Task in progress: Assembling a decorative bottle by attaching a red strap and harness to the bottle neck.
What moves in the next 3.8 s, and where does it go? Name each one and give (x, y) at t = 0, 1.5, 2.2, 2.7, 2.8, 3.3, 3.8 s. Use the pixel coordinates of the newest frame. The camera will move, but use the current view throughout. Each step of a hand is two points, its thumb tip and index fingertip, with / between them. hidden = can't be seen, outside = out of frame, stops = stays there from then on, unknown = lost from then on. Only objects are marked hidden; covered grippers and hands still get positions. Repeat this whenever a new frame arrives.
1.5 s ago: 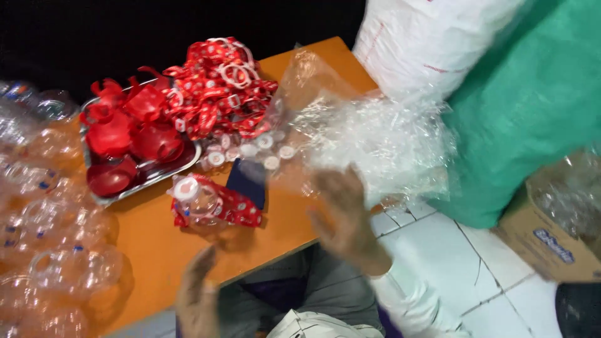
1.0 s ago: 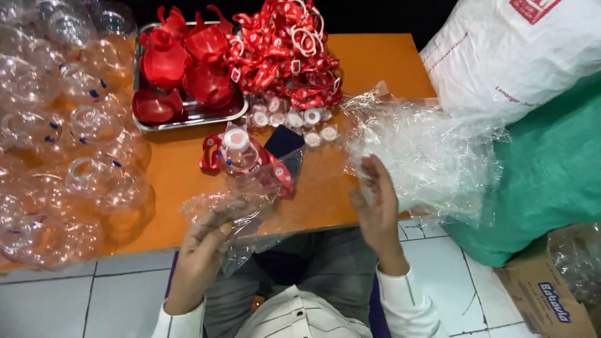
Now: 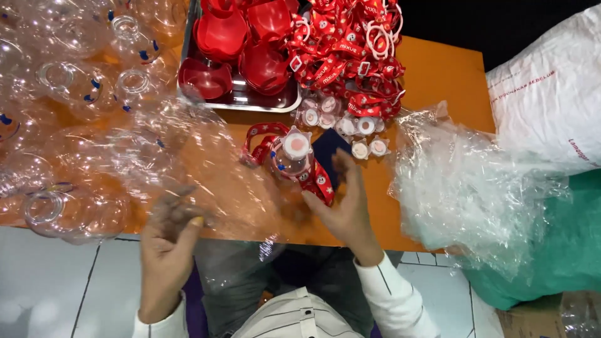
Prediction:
clear bottle with red base and strap: (294, 164) (343, 198) (377, 221) (351, 234) (354, 234) (373, 228) (311, 234)
clear plastic bag: (207, 178) (275, 168) (256, 168) (263, 168) (262, 168) (257, 165) (272, 171)
left hand: (199, 217)/(194, 188) (348, 244)/(326, 158) (284, 241)/(269, 194) (277, 235)/(283, 206) (282, 249)/(284, 214) (272, 217)/(277, 214) (280, 214)/(289, 212)
right hand: (306, 192)/(337, 152) (448, 214)/(453, 170) (384, 259)/(385, 201) (366, 270)/(351, 208) (371, 271)/(355, 208) (381, 268)/(379, 201) (334, 264)/(315, 190)

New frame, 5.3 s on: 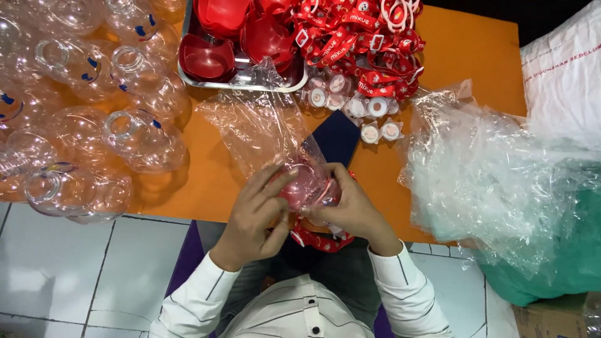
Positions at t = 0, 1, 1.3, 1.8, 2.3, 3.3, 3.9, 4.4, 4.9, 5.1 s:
clear bottle with red base and strap: (306, 190) (310, 166) (308, 160) (290, 170) (261, 158) (256, 137) (256, 137) (256, 137) (271, 139) (264, 142)
clear plastic bag: (268, 136) (286, 135) (281, 133) (266, 153) (254, 150) (243, 125) (249, 113) (266, 121) (259, 126) (259, 126)
left hand: (286, 212)/(286, 215) (299, 190)/(293, 157) (306, 178)/(300, 153) (264, 146)/(297, 144) (222, 139)/(282, 135) (243, 135)/(248, 140) (218, 126)/(215, 135) (244, 146)/(255, 151) (261, 178)/(245, 145) (237, 183)/(201, 137)
right hand: (303, 218)/(315, 176) (314, 191)/(336, 159) (308, 182)/(333, 140) (295, 207)/(315, 142) (260, 163)/(271, 126) (272, 97)/(270, 95) (300, 58)/(298, 58) (310, 157)/(320, 155) (324, 149)/(329, 139) (318, 144)/(325, 107)

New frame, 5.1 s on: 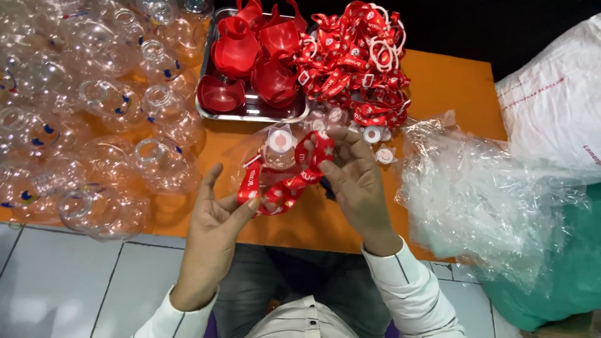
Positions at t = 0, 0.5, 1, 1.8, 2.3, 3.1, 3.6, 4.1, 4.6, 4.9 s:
clear bottle with red base and strap: (283, 160) (278, 162) (276, 156) (278, 154) (280, 155) (278, 155) (276, 152) stops
left hand: (254, 200)/(221, 162) (254, 158)/(257, 140) (256, 173)/(234, 131) (276, 144)/(276, 134) (273, 132)/(267, 132) (250, 119)/(246, 125) (240, 128)/(237, 125) (243, 118)/(240, 124) (247, 141)/(253, 143) (230, 134)/(237, 113)
right hand: (324, 164)/(329, 134) (283, 175)/(291, 166) (314, 120)/(307, 96) (288, 135)/(287, 129) (290, 121)/(288, 123) (284, 129)/(285, 131) (285, 127)/(280, 123) (286, 131)/(276, 119) (287, 133)/(270, 115) (275, 137)/(283, 118)

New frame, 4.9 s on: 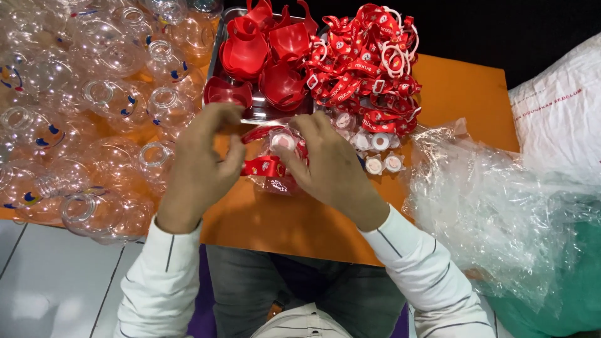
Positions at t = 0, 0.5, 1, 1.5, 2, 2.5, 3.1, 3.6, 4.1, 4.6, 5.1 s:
left hand: (235, 142)/(243, 121) (234, 161)/(245, 164) (255, 164)/(271, 151) (262, 158)/(263, 140) (251, 158)/(251, 163) (252, 158)/(254, 163) (261, 137)/(252, 148) (280, 143)/(276, 122) (260, 147)/(258, 124) (270, 148)/(261, 133) (267, 153)/(259, 169)
right hand: (281, 147)/(290, 126) (273, 170)/(275, 170) (283, 177)/(287, 156) (264, 179)/(274, 163) (274, 162)/(291, 172) (289, 150)/(278, 129) (293, 148)/(280, 129) (303, 132)/(291, 117) (291, 120)/(279, 109) (274, 135)/(270, 114) (266, 143)/(273, 119)

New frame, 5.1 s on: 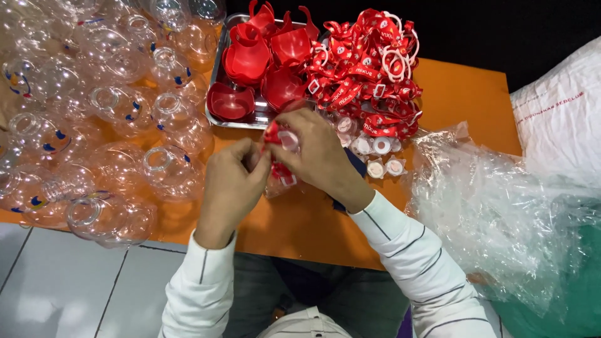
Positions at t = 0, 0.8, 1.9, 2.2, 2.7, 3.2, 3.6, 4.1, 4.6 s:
clear bottle with red base and strap: (285, 163) (286, 154) (287, 151) (286, 150) stops
clear plastic bag: (285, 154) (286, 146) (287, 139) (286, 141) (289, 140) (287, 147) (287, 138) stops
left hand: (267, 156)/(259, 172) (279, 127)/(302, 119) (266, 151)/(264, 146) (268, 156)/(257, 167) (278, 170)/(272, 160) (264, 170)/(258, 160) (261, 146)/(260, 137) (264, 152)/(265, 145) (274, 137)/(275, 110)
right hand: (266, 146)/(273, 122) (263, 195)/(273, 160) (301, 161)/(297, 149) (303, 161)/(298, 150) (315, 152)/(299, 144) (310, 168)/(303, 160) (313, 140)/(314, 134) (311, 142)/(311, 138) (317, 121)/(308, 111)

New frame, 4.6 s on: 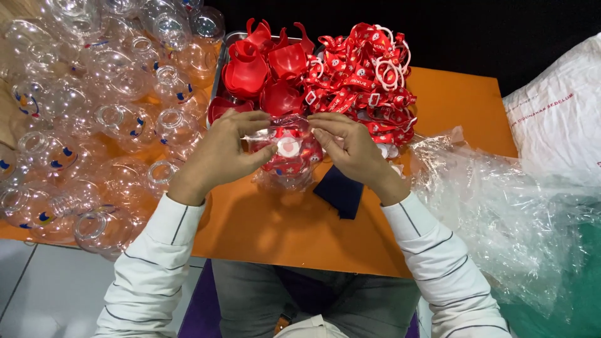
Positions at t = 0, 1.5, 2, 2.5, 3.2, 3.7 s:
clear bottle with red base and strap: (288, 158) (307, 162) (309, 168) (308, 171) (431, 98) (522, 47)
clear plastic bag: (286, 150) (308, 155) (309, 166) (308, 168) (443, 76) (530, 33)
left hand: (274, 150)/(274, 124) (286, 118)/(276, 128) (289, 129)/(292, 122) (284, 146)/(306, 145) (375, 106)/(375, 91) (423, 238)/(433, 231)
right hand: (314, 133)/(305, 124) (333, 123)/(332, 132) (340, 143)/(332, 140) (307, 175)/(320, 148) (473, 55)/(463, 65) (546, 19)/(547, 30)

